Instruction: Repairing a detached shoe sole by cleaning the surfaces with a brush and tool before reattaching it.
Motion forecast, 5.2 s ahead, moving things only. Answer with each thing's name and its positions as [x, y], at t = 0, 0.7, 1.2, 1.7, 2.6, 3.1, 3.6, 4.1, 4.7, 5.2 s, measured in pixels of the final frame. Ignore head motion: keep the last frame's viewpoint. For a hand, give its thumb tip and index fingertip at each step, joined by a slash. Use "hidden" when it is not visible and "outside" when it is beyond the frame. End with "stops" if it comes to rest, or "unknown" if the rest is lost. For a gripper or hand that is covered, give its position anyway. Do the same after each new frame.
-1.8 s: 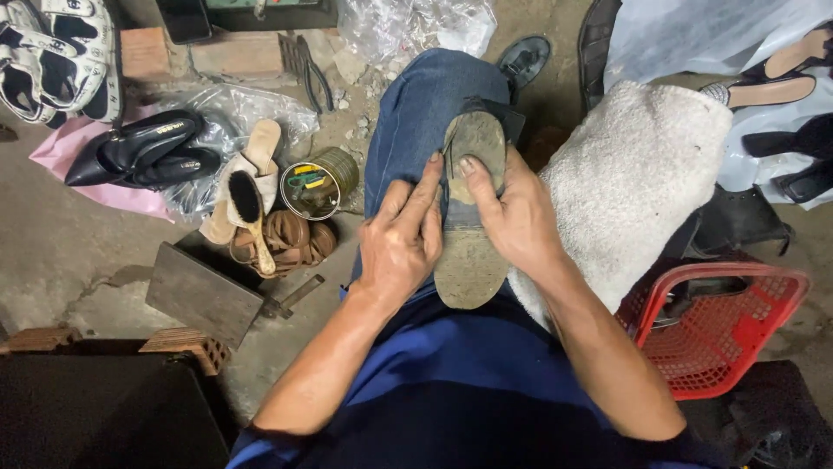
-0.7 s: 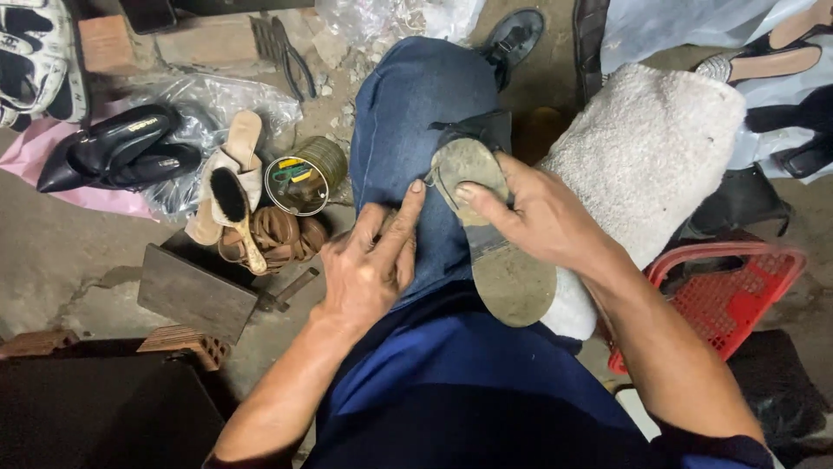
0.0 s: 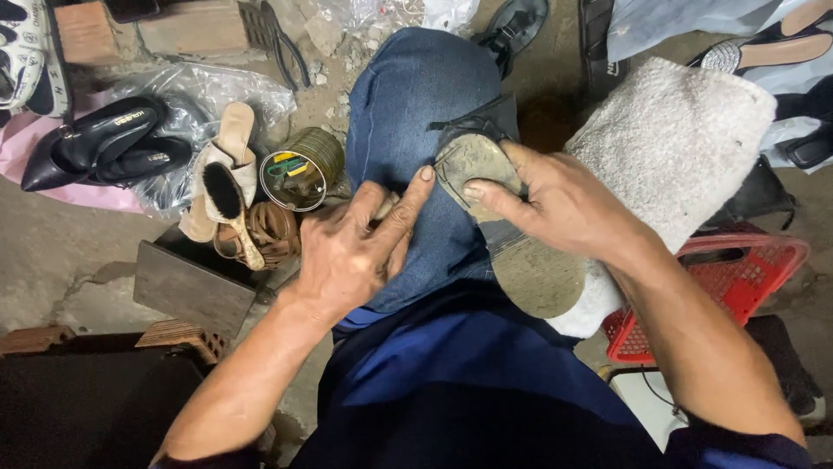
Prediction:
black shoe with worn tan sole: [505, 228] [528, 208] [548, 173] [551, 186] [570, 153] [576, 135] [590, 125] [593, 135] [572, 144] [607, 160]
wooden-handled metal awl: [389, 205] [383, 206] [384, 230] [394, 256] [381, 235] [378, 209] [404, 179] [420, 164] [452, 161] [517, 184]
left hand: [399, 209]/[433, 182] [390, 208]/[422, 177] [387, 231]/[413, 190] [410, 251]/[428, 208] [388, 239]/[422, 205] [375, 215]/[425, 183] [405, 190]/[451, 153] [405, 178]/[466, 140] [443, 190]/[486, 164] [492, 227]/[516, 187]
right hand: [477, 190]/[479, 177] [486, 195]/[488, 162] [481, 307]/[483, 292] [455, 180]/[444, 180] [459, 184]/[454, 205] [461, 191]/[449, 203] [462, 186]/[450, 190] [464, 182]/[454, 206] [460, 177]/[440, 174] [476, 201]/[454, 190]

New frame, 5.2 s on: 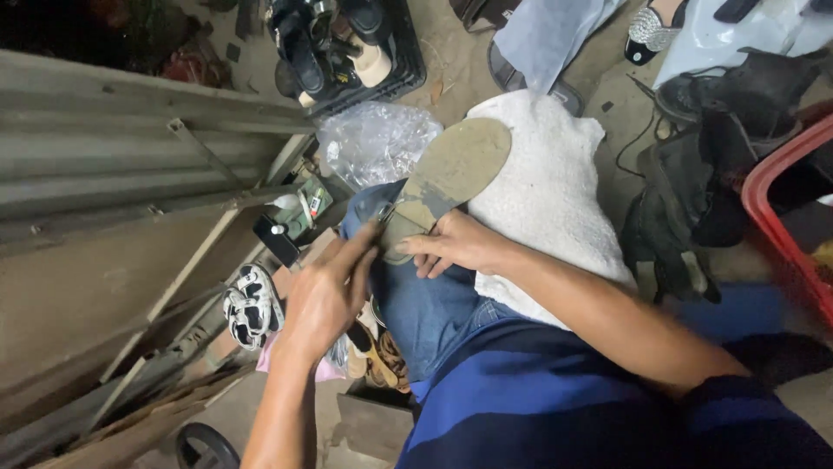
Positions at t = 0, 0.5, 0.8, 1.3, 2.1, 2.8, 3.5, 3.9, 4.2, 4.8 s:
black shoe with worn tan sole: [442, 180] [443, 182] [418, 182] [377, 266] [427, 211] [410, 205] [404, 208] [398, 208] [406, 206] [414, 202]
wooden-handled metal awl: [374, 227] [362, 265] [362, 247] [343, 276] [378, 244] [386, 263] [394, 269] [393, 273] [396, 267] [388, 243]
left hand: [372, 255]/[381, 228] [405, 278]/[366, 240] [406, 257]/[368, 221] [359, 318]/[355, 250] [384, 263]/[372, 233] [400, 260]/[395, 235] [409, 267]/[403, 240] [406, 273]/[403, 244] [410, 269]/[406, 239] [399, 245]/[395, 217]
right hand: [401, 248]/[402, 250] [419, 254]/[417, 258] [405, 238]/[421, 286] [438, 294]/[419, 225] [436, 217]/[441, 196] [423, 217]/[419, 197] [421, 215]/[417, 200] [416, 215]/[413, 200] [422, 217]/[420, 199] [426, 214]/[424, 197]

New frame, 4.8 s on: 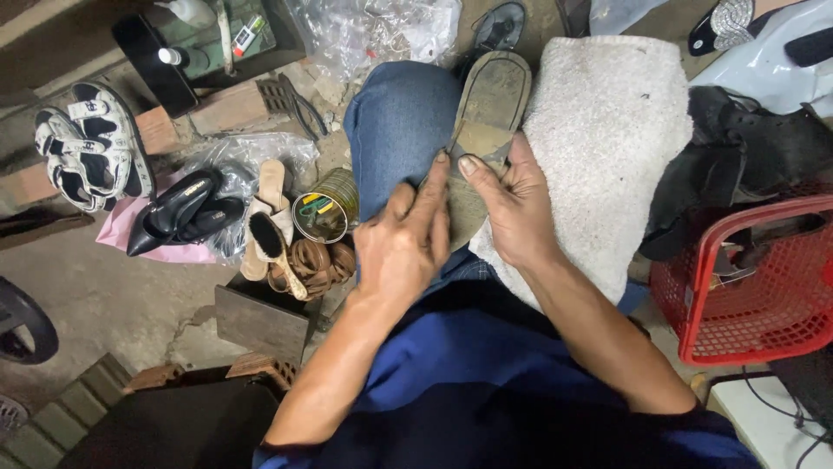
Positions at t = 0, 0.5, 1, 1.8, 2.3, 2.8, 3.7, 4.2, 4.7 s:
black shoe with worn tan sole: [479, 146] [474, 156] [467, 167] [442, 157] [440, 161] [442, 163] [437, 161] stops
wooden-handled metal awl: [420, 190] [418, 147] [350, 81] [394, 232] [408, 238] [415, 244] [415, 249] [417, 240] [427, 209]
left hand: [434, 199]/[445, 159] [455, 178]/[425, 140] [368, 72]/[371, 68] [411, 226]/[405, 196] [431, 248]/[440, 216] [432, 250]/[449, 219] [431, 258]/[446, 223] [433, 249]/[451, 210] [443, 218]/[459, 181]
right hand: [468, 158]/[475, 133] [464, 173]/[470, 139] [461, 188]/[466, 138] [450, 205]/[469, 170] [449, 209]/[454, 181] [440, 221]/[434, 173] [449, 216]/[435, 167] [449, 218]/[434, 165] [446, 214]/[428, 166]

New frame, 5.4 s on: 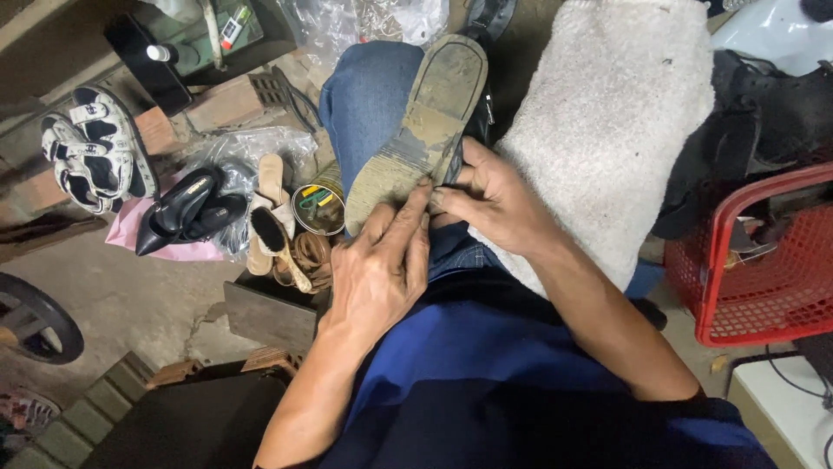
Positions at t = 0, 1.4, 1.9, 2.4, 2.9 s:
black shoe with worn tan sole: [423, 141] [443, 150] [446, 146] [466, 139] [428, 156]
wooden-handled metal awl: [401, 211] [330, 214] [347, 227] [379, 176] [346, 215]
left hand: [420, 220]/[435, 189] [374, 229]/[352, 200] [388, 240]/[380, 226] [417, 179]/[428, 183] [386, 215]/[368, 187]
right hand: [433, 194]/[420, 153] [454, 205]/[435, 150] [491, 145]/[487, 122] [506, 166]/[480, 175] [462, 162]/[446, 189]

